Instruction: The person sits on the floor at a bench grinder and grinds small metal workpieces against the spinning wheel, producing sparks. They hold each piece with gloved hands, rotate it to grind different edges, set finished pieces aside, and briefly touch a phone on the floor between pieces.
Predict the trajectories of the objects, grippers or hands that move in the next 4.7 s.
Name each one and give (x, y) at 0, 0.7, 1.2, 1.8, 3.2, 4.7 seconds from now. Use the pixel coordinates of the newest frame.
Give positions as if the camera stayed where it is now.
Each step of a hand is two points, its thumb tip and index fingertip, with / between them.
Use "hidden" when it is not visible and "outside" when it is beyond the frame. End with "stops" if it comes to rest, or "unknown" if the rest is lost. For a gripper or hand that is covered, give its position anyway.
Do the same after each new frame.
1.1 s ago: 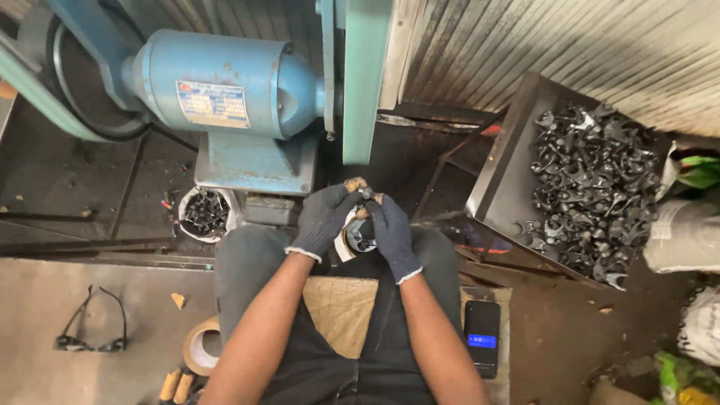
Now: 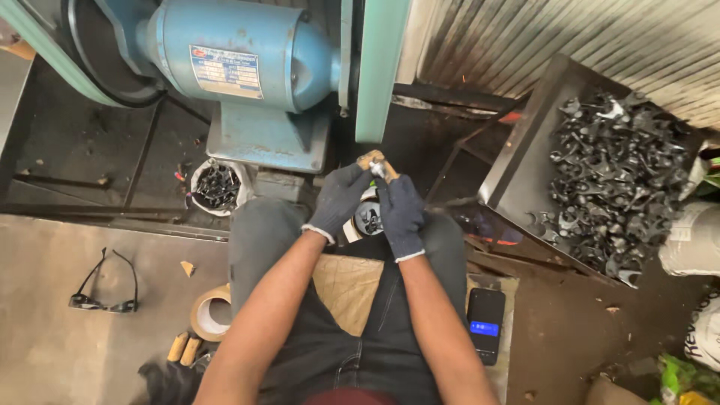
small metal workpiece: (377, 170) (373, 173) (368, 159) (391, 160) (373, 172) (386, 173)
left hand: (370, 172)/(373, 172) (356, 174)/(353, 166) (362, 166)/(357, 169) (386, 172)/(384, 167) (365, 183)/(363, 185) (370, 178)/(369, 180)
right hand: (380, 181)/(388, 184) (375, 179)/(372, 177) (375, 170)/(371, 168) (404, 161)/(402, 150) (369, 189)/(365, 166) (373, 191)/(379, 167)

